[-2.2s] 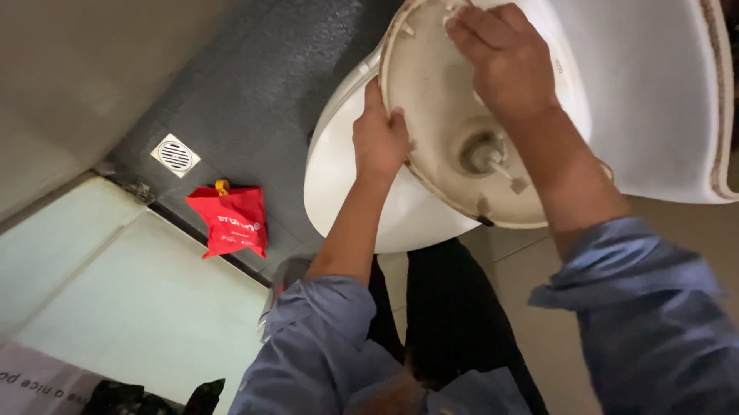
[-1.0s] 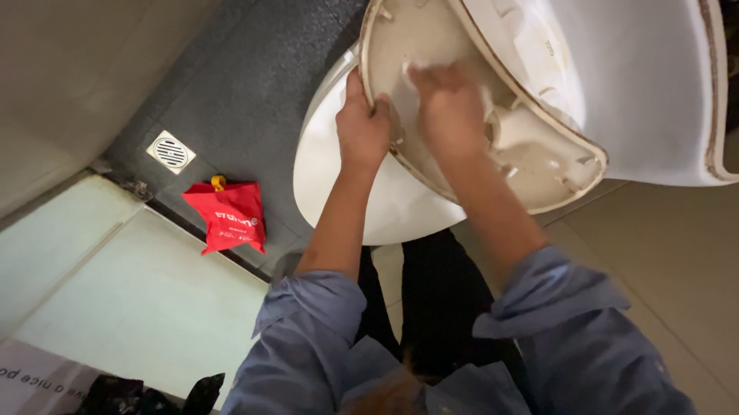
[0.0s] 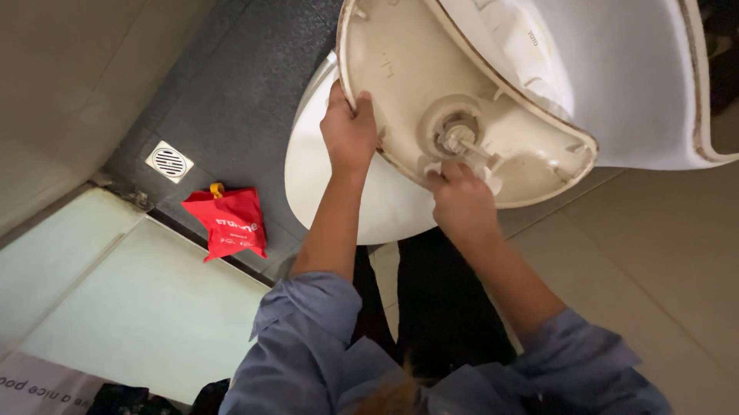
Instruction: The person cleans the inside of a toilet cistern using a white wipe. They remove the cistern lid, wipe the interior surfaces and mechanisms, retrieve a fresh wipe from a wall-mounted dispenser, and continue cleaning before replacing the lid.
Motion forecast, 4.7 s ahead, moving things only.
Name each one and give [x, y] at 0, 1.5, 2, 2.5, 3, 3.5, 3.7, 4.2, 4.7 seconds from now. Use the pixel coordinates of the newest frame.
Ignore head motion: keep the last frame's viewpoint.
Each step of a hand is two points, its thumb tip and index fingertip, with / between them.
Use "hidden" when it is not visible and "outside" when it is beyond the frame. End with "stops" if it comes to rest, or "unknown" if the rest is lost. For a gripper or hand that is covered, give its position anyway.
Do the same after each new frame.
crumpled soiled white wipe: [464, 173] [481, 200] [442, 189] [395, 154] [397, 166] [469, 205] [471, 209] [457, 192] [425, 133]
left hand: [364, 95]/[351, 75] [456, 185]/[453, 181] [419, 197]/[428, 188] [374, 149]/[393, 149] [382, 141]/[393, 138] [401, 182]/[408, 184] [448, 208]/[462, 216] [438, 194]/[449, 191] [412, 156]/[392, 148]
right hand: [440, 193]/[428, 175] [489, 207]/[496, 187] [448, 189]/[447, 179] [398, 152]/[392, 144] [407, 166]/[394, 151] [483, 189]/[480, 175] [494, 190]/[492, 172] [473, 205]/[470, 184] [451, 143]/[444, 141]

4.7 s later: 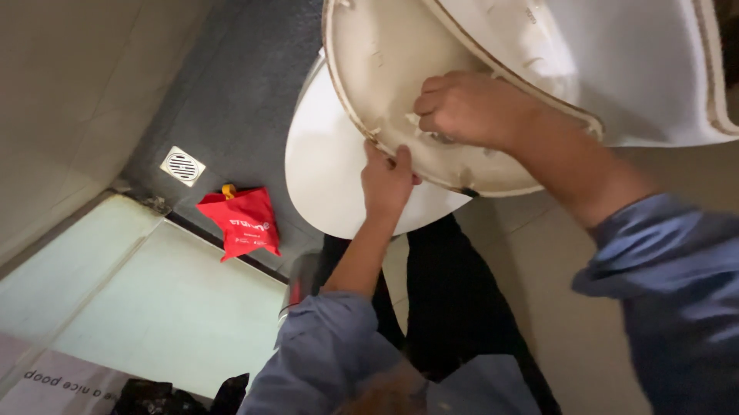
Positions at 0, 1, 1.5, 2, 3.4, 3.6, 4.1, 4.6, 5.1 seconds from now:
crumpled soiled white wipe: [418, 121] [490, 134] [483, 127] [447, 156] [434, 159] [408, 113] [449, 148] [529, 167] [527, 161]
left hand: [407, 146]/[388, 139] [405, 153]/[384, 141] [406, 151]/[382, 136] [408, 154]/[382, 137] [403, 145]/[395, 142] [400, 148]/[389, 134] [401, 145]/[393, 143] [396, 162]/[396, 174] [428, 145]/[424, 141]
right hand: [445, 130]/[438, 128] [506, 150]/[490, 134] [480, 147]/[479, 130] [448, 151]/[456, 143] [452, 178]/[439, 154] [414, 150]/[408, 117] [458, 173]/[448, 149] [536, 176]/[540, 146] [544, 167]/[536, 145]

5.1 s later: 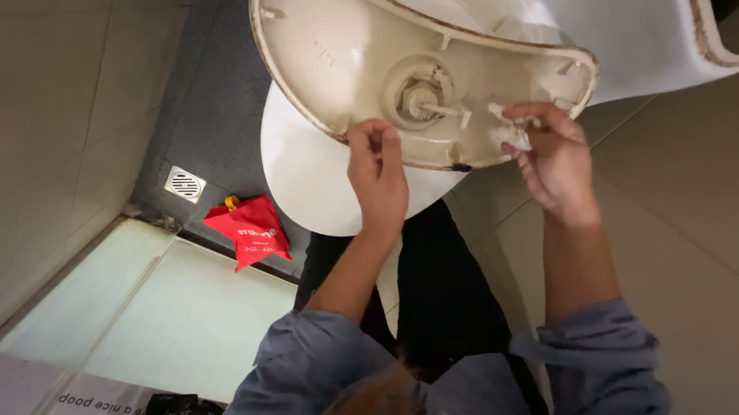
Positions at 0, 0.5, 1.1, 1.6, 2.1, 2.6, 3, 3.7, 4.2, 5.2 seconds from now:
crumpled soiled white wipe: [509, 131] [427, 68] [434, 74] [454, 59] [454, 101] [465, 96] [436, 138] [455, 101] [421, 142] [387, 136]
left hand: [393, 129]/[390, 126] [426, 136]/[393, 79] [428, 128]/[391, 76] [428, 133]/[392, 76] [429, 130]/[392, 78] [397, 139]/[390, 78] [390, 142]/[392, 77] [419, 134]/[391, 80] [409, 135]/[392, 77] [392, 136]/[343, 75]
right hand: [528, 135]/[517, 112] [437, 79]/[429, 52] [460, 86]/[440, 75] [472, 72]/[462, 55] [459, 125]/[453, 107] [468, 130]/[467, 95] [451, 151]/[442, 125] [479, 113]/[465, 99] [429, 148]/[423, 138] [397, 162]/[391, 151]

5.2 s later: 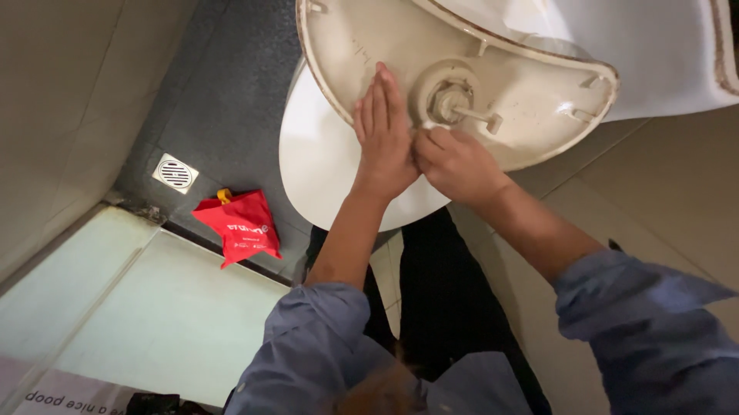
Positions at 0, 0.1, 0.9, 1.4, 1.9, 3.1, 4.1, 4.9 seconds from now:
crumpled soiled white wipe: [418, 137] [425, 140] [383, 111] [433, 144] [523, 98] [509, 120] [513, 118] [552, 101]
left hand: [419, 138]/[385, 74] [430, 151]/[386, 75] [402, 163]/[356, 89] [425, 169]/[355, 95] [435, 167]/[366, 95] [464, 129]/[443, 62] stops
right hand: [425, 163]/[420, 152] [436, 165]/[431, 156] [395, 135]/[391, 111] [450, 161]/[434, 141] [540, 107]/[536, 89] [526, 145]/[506, 126] [523, 134]/[513, 120] [558, 117]/[554, 103]

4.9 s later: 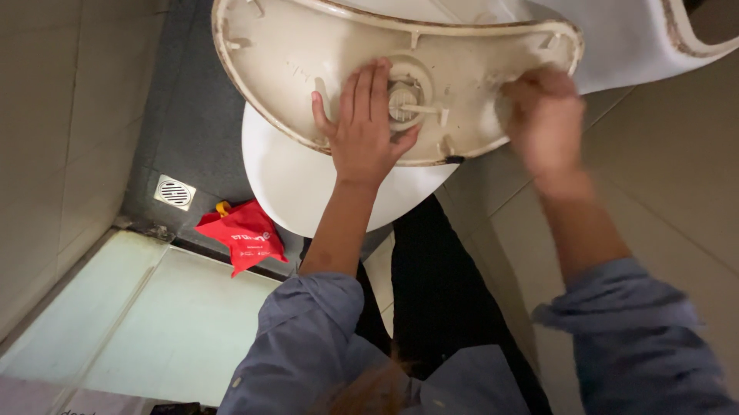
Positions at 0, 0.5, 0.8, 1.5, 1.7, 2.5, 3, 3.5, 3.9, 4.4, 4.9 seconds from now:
crumpled soiled white wipe: [506, 88] [488, 81] [531, 73] [565, 51] [514, 29] [472, 38] [341, 6] [195, 46] [363, 96] [497, 190] [444, 287]
left hand: [417, 126]/[380, 64] [418, 128]/[380, 65] [418, 127]/[379, 63] [414, 130]/[382, 66] [414, 130]/[380, 67] [410, 133]/[385, 65] [408, 135]/[385, 74] [410, 121]/[387, 76] [372, 155]/[364, 123] [269, 286]/[265, 270] [370, 370]/[375, 336]
right hand: [515, 103]/[507, 90] [494, 106]/[483, 87] [544, 105]/[533, 79] [587, 68]/[581, 40] [527, 52]/[512, 25] [496, 54]/[479, 35] [350, 1]/outside [201, 32]/[186, 32] [375, 91]/[359, 66] [512, 185]/[511, 172] [459, 289]/[459, 269]

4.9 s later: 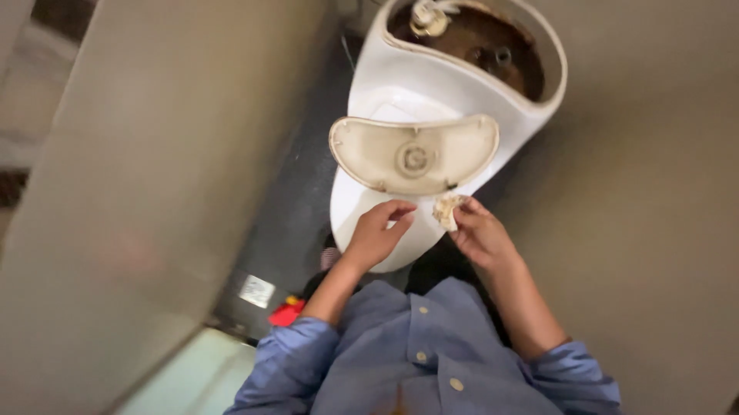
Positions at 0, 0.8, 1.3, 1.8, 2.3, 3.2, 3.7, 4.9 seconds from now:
crumpled soiled white wipe: [449, 211] [441, 388] outside outside outside [369, 413] outside hidden
left hand: [411, 217]/[412, 205] [436, 391]/[436, 373] outside/[424, 407] outside outside outside outside outside
right hand: [456, 208]/[454, 199] [444, 393]/[451, 386] outside outside outside outside/[369, 410] outside outside

